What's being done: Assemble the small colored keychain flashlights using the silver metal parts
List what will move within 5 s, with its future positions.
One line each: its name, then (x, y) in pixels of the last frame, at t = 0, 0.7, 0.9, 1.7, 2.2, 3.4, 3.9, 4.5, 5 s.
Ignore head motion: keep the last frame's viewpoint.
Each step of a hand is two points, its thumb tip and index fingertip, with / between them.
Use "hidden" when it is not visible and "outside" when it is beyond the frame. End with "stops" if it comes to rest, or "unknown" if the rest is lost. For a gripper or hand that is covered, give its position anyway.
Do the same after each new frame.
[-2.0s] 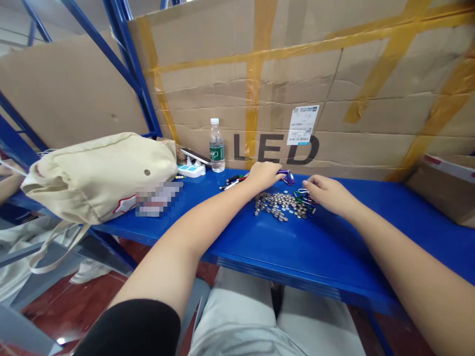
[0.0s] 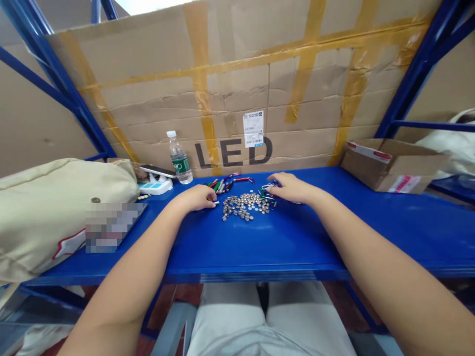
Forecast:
blue keychain flashlight body: (215, 204) (214, 194) (215, 194) (221, 198) (225, 199) (228, 201) (228, 200) (231, 199) (234, 195)
silver button cell battery: hidden hidden hidden hidden hidden hidden (258, 201) (246, 195) (243, 193)
left hand: (214, 205)/(215, 203) (215, 197)/(216, 195) (215, 199)/(218, 196) (225, 202)/(229, 200) (228, 203)/(233, 200) (231, 205)/(237, 201) (231, 205)/(237, 201) (237, 203)/(241, 201) (240, 199)/(244, 197)
right hand: (267, 189)/(267, 181) (265, 197)/(262, 193) (263, 199)/(260, 194) (265, 208)/(264, 208) (261, 210)/(259, 211) (260, 210)/(259, 209) (261, 211)/(260, 212) (250, 196)/(247, 196) (245, 196)/(242, 196)

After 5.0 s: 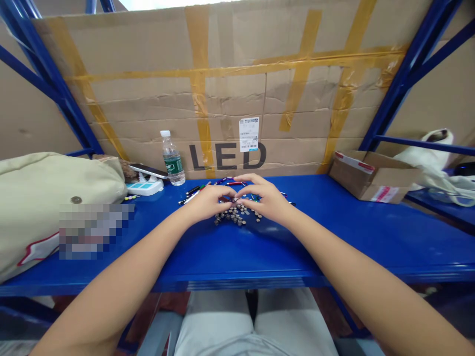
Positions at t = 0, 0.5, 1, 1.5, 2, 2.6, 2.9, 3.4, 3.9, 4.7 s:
silver button cell battery: hidden hidden hidden hidden hidden hidden (249, 211) (239, 199) hidden hidden
right hand: (239, 201)/(235, 200) (242, 201)/(239, 200) (243, 197)/(238, 194) (259, 222)/(258, 222) (254, 223)/(255, 219) (254, 223)/(254, 223) (250, 216)/(250, 216) (242, 199)/(240, 199) (243, 197)/(240, 194) (244, 205)/(245, 207)

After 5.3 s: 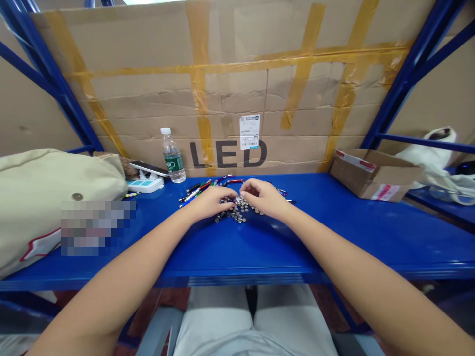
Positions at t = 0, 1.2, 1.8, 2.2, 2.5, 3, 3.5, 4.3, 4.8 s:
blue keychain flashlight body: (231, 199) (231, 199) (232, 201) (225, 189) (224, 187) (220, 181) (219, 182) (225, 188) (231, 194)
left hand: (234, 204)/(239, 202) (233, 203)/(239, 201) (234, 205)/(241, 202) (227, 193)/(233, 190) (226, 191)/(231, 188) (222, 184)/(226, 179) (222, 187)/(227, 183) (226, 192)/(231, 189) (234, 197)/(239, 194)
right hand: (243, 193)/(241, 194) (247, 202)/(245, 205) (241, 199)/(242, 200) (259, 191)/(255, 192) (263, 200)/(257, 200) (263, 198)/(260, 199) (237, 198)/(228, 199) (243, 187)/(236, 183) (240, 191)/(240, 189)

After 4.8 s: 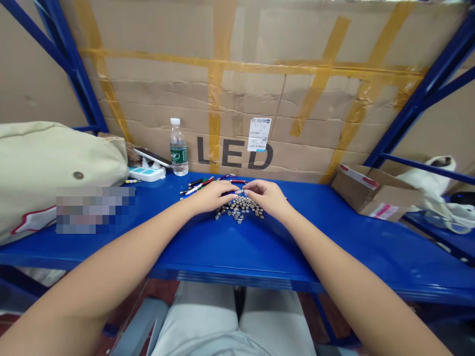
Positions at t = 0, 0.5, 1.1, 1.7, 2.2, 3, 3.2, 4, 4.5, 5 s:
left hand: (238, 196)/(243, 194) (240, 195)/(235, 205) (243, 199)/(242, 198) (241, 197)/(247, 193) (243, 195)/(249, 193) (243, 197)/(245, 199) (243, 197)/(238, 205) (244, 199)/(244, 205) (244, 200)/(243, 202) (247, 197)/(247, 195)
right hand: (245, 191)/(244, 189) (247, 197)/(245, 200) (247, 197)/(249, 201) (246, 192)/(250, 205) (247, 191)/(251, 202) (243, 192)/(249, 205) (246, 194)/(247, 198) (246, 195)/(248, 203) (246, 192)/(249, 205) (249, 187)/(253, 202)

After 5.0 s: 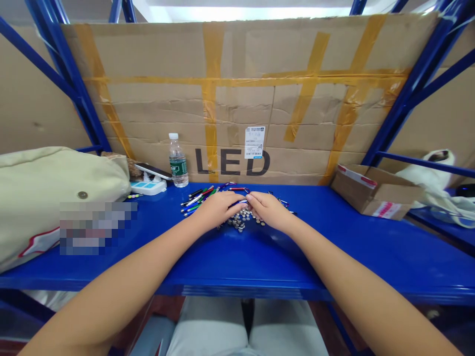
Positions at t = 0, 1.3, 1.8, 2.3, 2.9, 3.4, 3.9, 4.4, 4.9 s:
flashlight end cap with keychain clip: hidden (267, 207) (268, 206) (248, 204) (245, 205) (243, 204) (246, 196) stops
left hand: (245, 206)/(246, 203) (240, 201)/(238, 202) (239, 203)/(238, 203) (244, 206)/(237, 211) (243, 202)/(239, 210) (245, 200)/(237, 210) (244, 201)/(236, 208) (244, 201)/(239, 209) (248, 204)/(243, 215)
right hand: (247, 195)/(252, 209) (268, 214)/(271, 216) (271, 217)/(272, 216) (249, 209)/(250, 206) (242, 210)/(248, 212) (241, 209)/(246, 208) (247, 196)/(250, 211) (244, 207)/(248, 206) (246, 201)/(251, 199)

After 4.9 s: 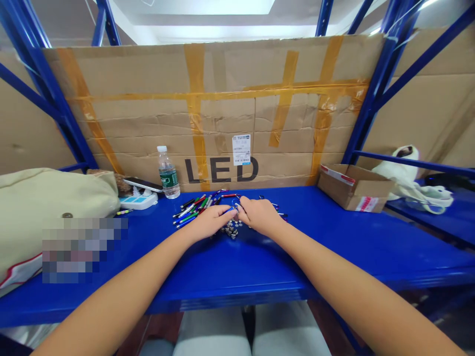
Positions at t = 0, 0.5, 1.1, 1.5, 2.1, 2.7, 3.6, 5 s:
blue keychain flashlight body: (230, 209) (233, 200) (223, 192) (211, 193) (215, 193) stops
left hand: (238, 211)/(234, 222) (232, 203)/(231, 212) (225, 194)/(226, 191) (209, 191)/(206, 192) (194, 222)/(190, 219) (197, 222)/(191, 221) (202, 210)/(198, 212) (227, 226)/(232, 224)
right hand: (237, 208)/(242, 205) (237, 207)/(241, 204) (252, 205)/(251, 208) (252, 207)/(252, 210) (245, 217)/(245, 219) (236, 233)/(235, 233) (255, 228)/(252, 227) (237, 217)/(233, 214)

